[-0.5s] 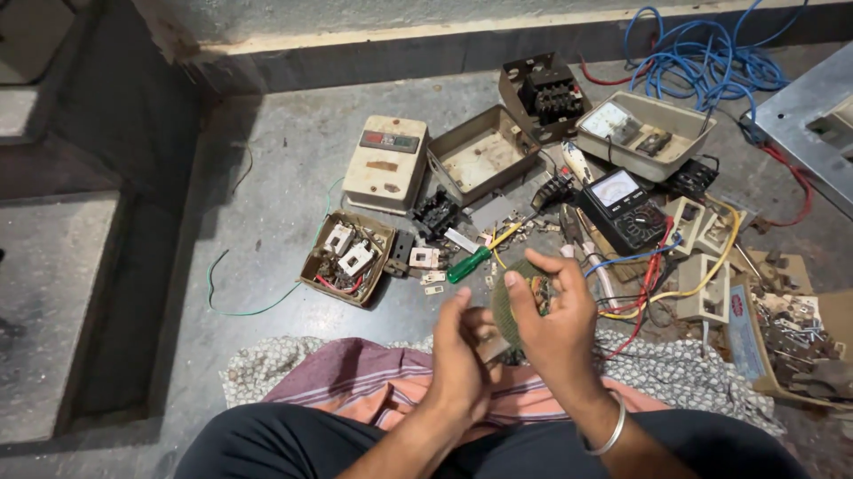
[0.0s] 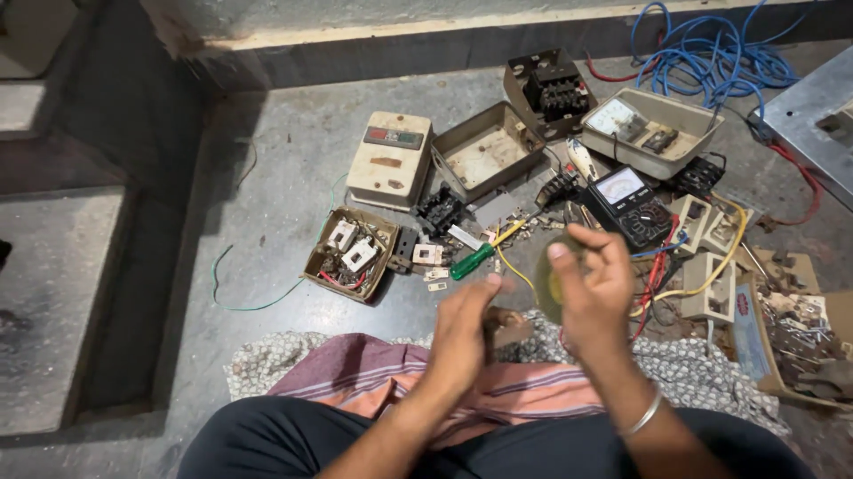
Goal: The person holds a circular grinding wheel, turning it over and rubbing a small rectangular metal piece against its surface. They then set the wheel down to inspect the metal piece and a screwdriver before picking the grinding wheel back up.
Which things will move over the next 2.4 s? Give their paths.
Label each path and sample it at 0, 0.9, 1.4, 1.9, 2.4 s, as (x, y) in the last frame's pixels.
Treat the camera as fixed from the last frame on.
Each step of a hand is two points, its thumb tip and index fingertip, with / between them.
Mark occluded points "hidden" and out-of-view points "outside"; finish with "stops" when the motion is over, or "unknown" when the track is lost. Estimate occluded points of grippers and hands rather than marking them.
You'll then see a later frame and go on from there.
dark green circular grinding wheel: (558, 281) (532, 341) stops
left hand: (490, 277)/(513, 285) (454, 304)/(421, 244) (454, 295)/(426, 263) stops
right hand: (558, 252)/(572, 233) (505, 327)/(505, 306) (503, 327)/(504, 305) stops

